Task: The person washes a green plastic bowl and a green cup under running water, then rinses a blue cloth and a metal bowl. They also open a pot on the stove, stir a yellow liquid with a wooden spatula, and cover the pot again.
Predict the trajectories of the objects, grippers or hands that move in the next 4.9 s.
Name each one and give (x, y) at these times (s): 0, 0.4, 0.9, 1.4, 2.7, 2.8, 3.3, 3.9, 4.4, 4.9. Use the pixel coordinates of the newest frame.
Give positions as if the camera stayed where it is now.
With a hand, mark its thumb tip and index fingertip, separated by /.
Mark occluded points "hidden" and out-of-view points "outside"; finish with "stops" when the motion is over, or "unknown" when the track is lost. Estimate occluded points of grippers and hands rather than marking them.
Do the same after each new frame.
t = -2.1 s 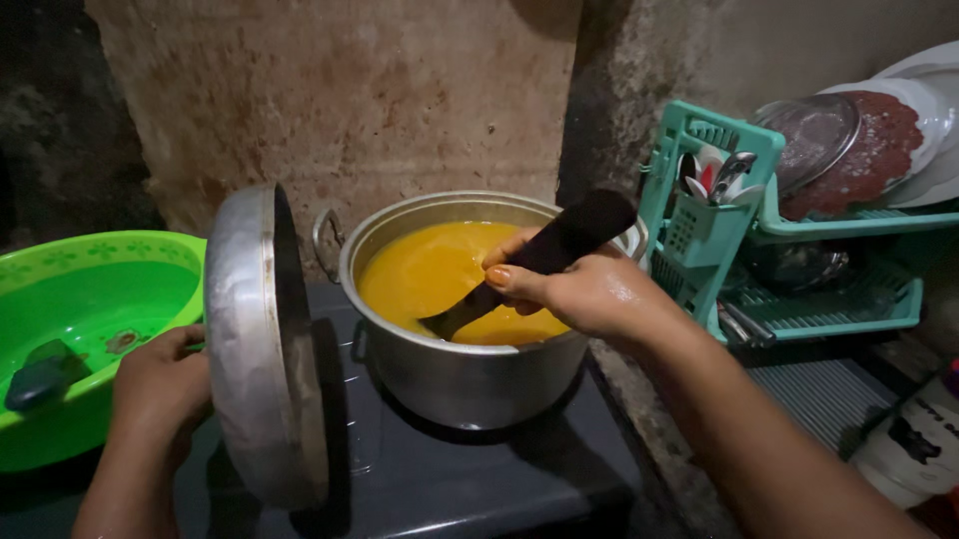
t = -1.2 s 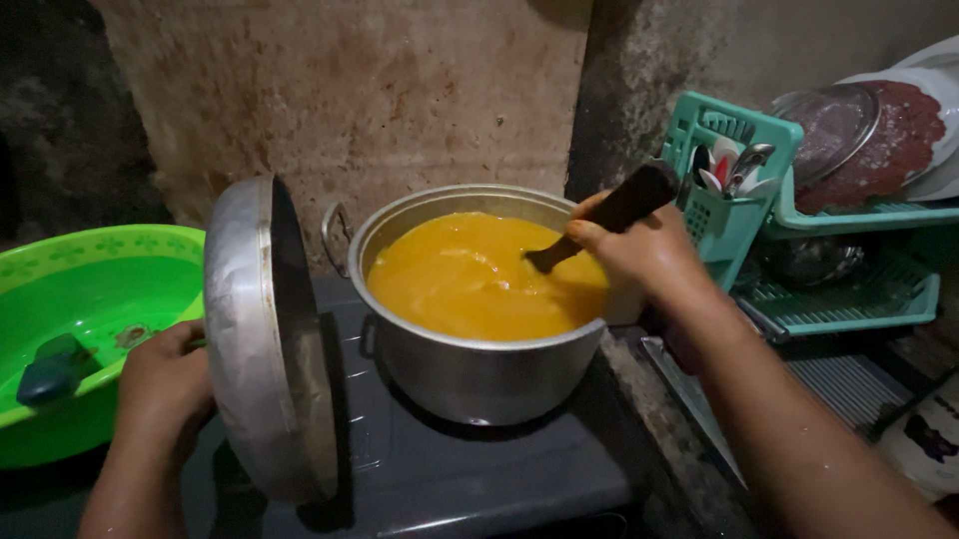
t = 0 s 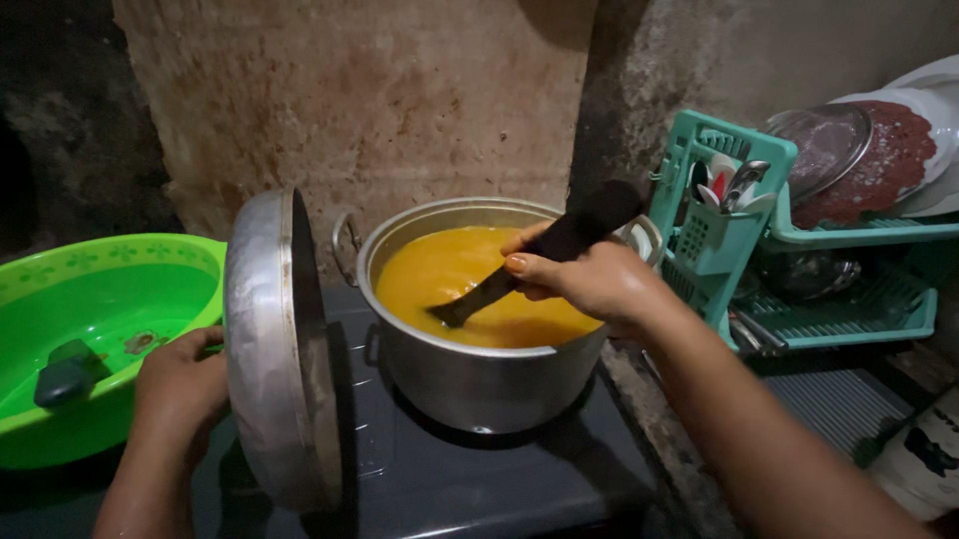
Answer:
dark wooden spatula: (536, 253) (544, 235) (647, 224) (597, 249) (660, 237) (649, 236) (551, 253) (577, 234) (643, 218) (531, 243)
aluminium pot lid: (280, 349) (274, 348) (293, 341) (308, 337) (317, 341) (314, 340) (309, 339) (300, 339) (302, 336) (297, 346)
left hand: (255, 348)/(224, 338) (248, 348)/(226, 336) (264, 338)/(247, 327) (278, 335)/(260, 324) (285, 329)/(278, 321) (281, 331)/(275, 323) (271, 331)/(264, 322) (263, 334)/(255, 325) (259, 328)/(258, 322) (245, 338)/(240, 327)
right hand: (510, 261)/(507, 253) (514, 246)/(519, 230) (610, 227)/(617, 230) (564, 249)/(579, 274) (625, 250)/(624, 246) (615, 249)/(613, 246) (527, 258)/(529, 257) (554, 246)/(556, 234) (608, 231)/(607, 235) (511, 247)/(510, 247)

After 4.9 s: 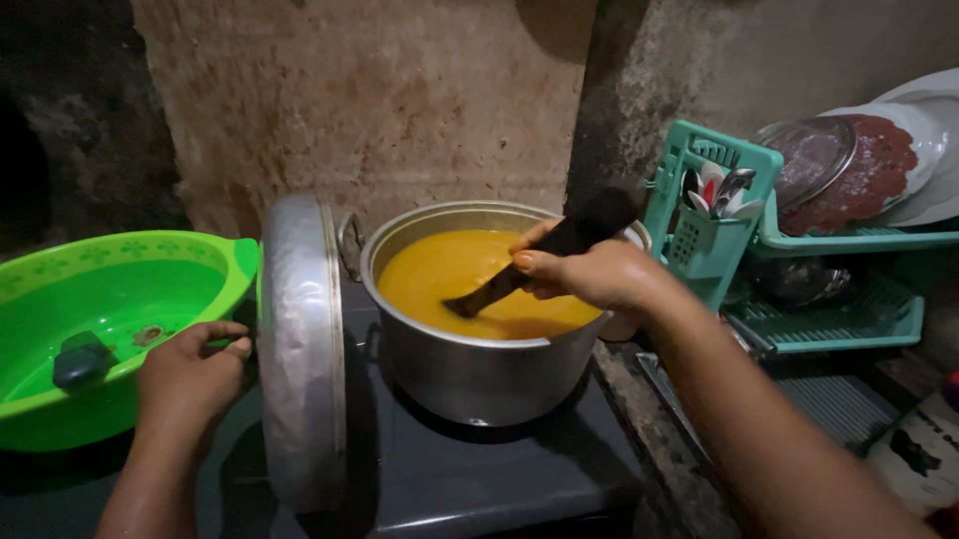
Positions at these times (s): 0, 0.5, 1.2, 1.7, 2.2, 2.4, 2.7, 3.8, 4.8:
dark wooden spatula: (539, 255) (566, 242) (681, 206) (774, 174) (790, 186) (785, 189) (776, 188) (889, 159) (873, 187)
aluminium pot lid: (301, 352) (299, 351) (311, 321) (320, 281) (319, 283) (320, 284) (318, 282) (418, 234) (505, 239)
left hand: (250, 343)/(245, 332) (240, 347)/(236, 334) (244, 303)/(235, 290) (251, 263)/(241, 247) (255, 265)/(243, 249) (256, 263)/(246, 248) (254, 261)/(246, 248) (374, 169)/(367, 155) (527, 197)/(532, 179)
right hand: (520, 259)/(518, 258) (542, 253)/(548, 240) (659, 196)/(648, 195) (748, 162)/(736, 150) (760, 174)/(751, 159) (753, 176)/(747, 161) (744, 181)/(736, 165) outside/(939, 154) outside/(912, 191)

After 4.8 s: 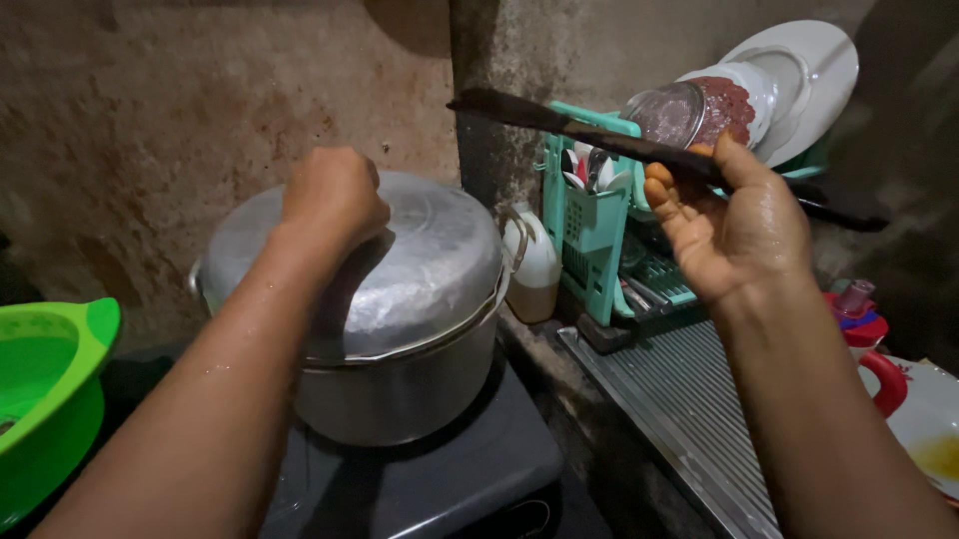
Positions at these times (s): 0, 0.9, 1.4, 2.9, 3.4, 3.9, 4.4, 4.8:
dark wooden spatula: (667, 157) (517, 197) (430, 251) hidden hidden hidden hidden hidden
aluminium pot lid: (357, 264) (378, 275) (375, 276) (495, 252) hidden hidden hidden hidden
left hand: (369, 214)/(371, 193) (395, 220)/(378, 190) (377, 224)/(370, 207) (824, 376)/(825, 350) outside outside outside outside
right hand: (728, 144)/(695, 156) (506, 208)/(499, 177) (428, 276)/(401, 248) (903, 347)/(893, 313) outside outside outside outside

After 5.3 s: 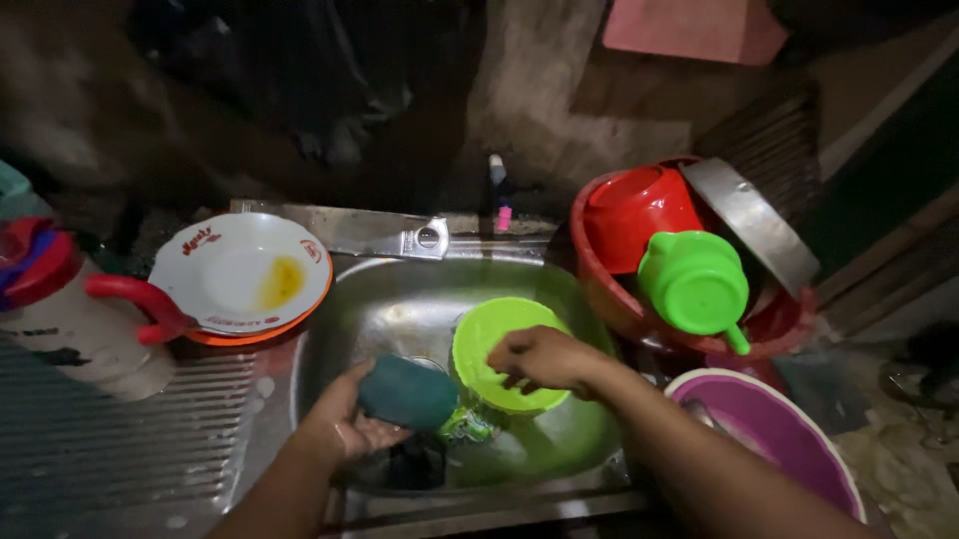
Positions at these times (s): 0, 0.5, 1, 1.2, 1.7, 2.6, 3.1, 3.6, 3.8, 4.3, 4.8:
translucent teal plastic cup: (408, 394) (402, 395) (407, 385) (421, 391) (430, 324) (390, 317) (355, 304) (362, 310) (377, 316) (344, 306) (350, 320)
brownish scrubbing cloth: hidden (700, 492) (678, 482) (625, 404) (440, 263) (377, 226) (374, 232) (401, 238) (424, 252) (390, 263) (426, 321)
left hand: (373, 359)/(394, 386) (372, 346)/(409, 359) (383, 335)/(421, 355) (401, 333)/(443, 357) (365, 265)/(426, 268) (338, 228)/(405, 252) (335, 213)/(383, 242) (371, 236)/(409, 254) (380, 256)/(412, 266) (356, 251)/(385, 254) (365, 369)/(347, 284)
right hand: (498, 362)/(496, 367) (648, 419)/(668, 392) (659, 448)/(646, 435) (611, 368)/(601, 358) (436, 254)/(425, 243) (385, 209)/(390, 197) (371, 228)/(376, 200) (390, 226)/(396, 213) (419, 220)/(403, 231) (399, 263)/(389, 240) (388, 215)/(412, 260)

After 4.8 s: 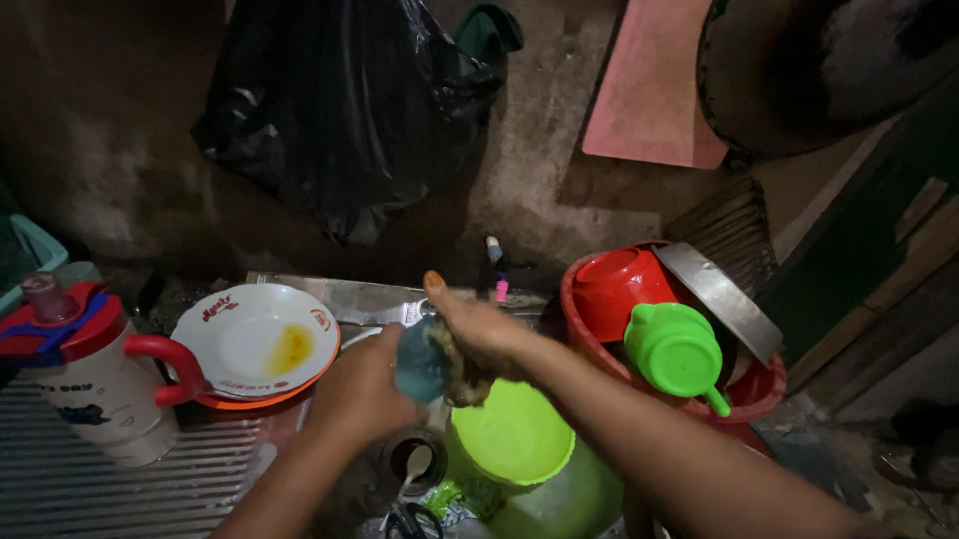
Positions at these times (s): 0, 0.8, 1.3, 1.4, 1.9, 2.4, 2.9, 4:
translucent teal plastic cup: (420, 362) (436, 373) (407, 367) (415, 360) (425, 369) (364, 326) (393, 325) (448, 358)
brownish scrubbing cloth: (463, 374) (470, 382) (491, 408) (486, 392) (421, 448) (356, 379) hidden hidden
left hand: (416, 414)/(400, 340) (444, 404)/(462, 318) (416, 397)/(417, 327) (405, 343)/(403, 312) (412, 312)/(415, 322) (285, 297)/(302, 297) (276, 278)/(297, 287) (340, 315)/(360, 318)
right hand: (437, 281)/(447, 322) (476, 273)/(415, 319) (421, 380)/(416, 362) (432, 333)/(424, 350) (408, 412)/(404, 400) (334, 333)/(320, 346) (315, 392)/(311, 350) (344, 428)/(349, 404)

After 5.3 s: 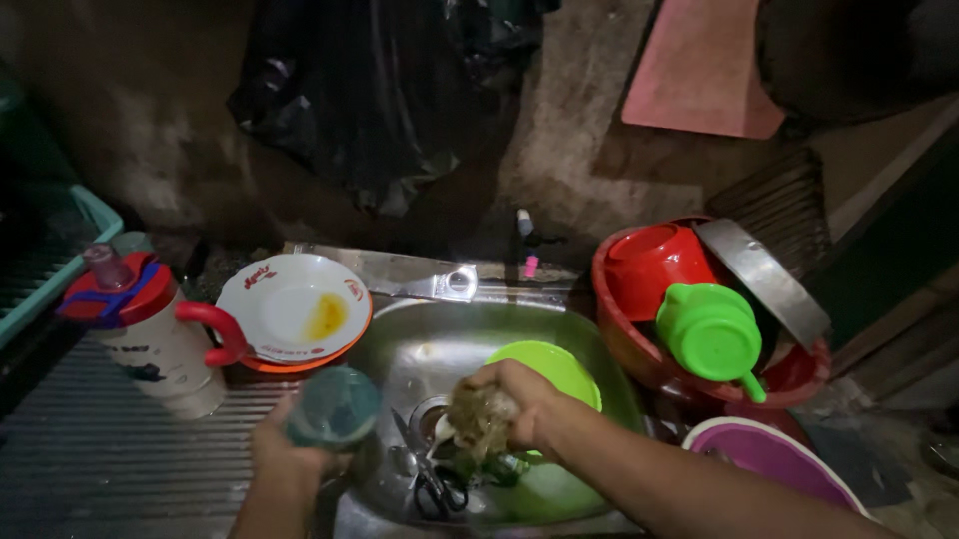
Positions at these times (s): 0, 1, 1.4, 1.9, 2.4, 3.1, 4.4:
translucent teal plastic cup: (333, 412) (246, 461) stops
brownish scrubbing cloth: (479, 422) (553, 473) (602, 457) outside hidden hidden hidden
left hand: (289, 393)/(315, 374) (383, 455)/(402, 474) (428, 439)/(434, 446) (465, 435)/(473, 442) (510, 466)/(502, 465) (502, 439)/(496, 438) (393, 515)/(386, 461)
right hand: (468, 380)/(459, 388) (543, 445)/(555, 446) (602, 438)/(579, 440) (756, 530)/(752, 527) (544, 464)/(547, 459) (507, 441)/(511, 441) (423, 489)/(410, 450)

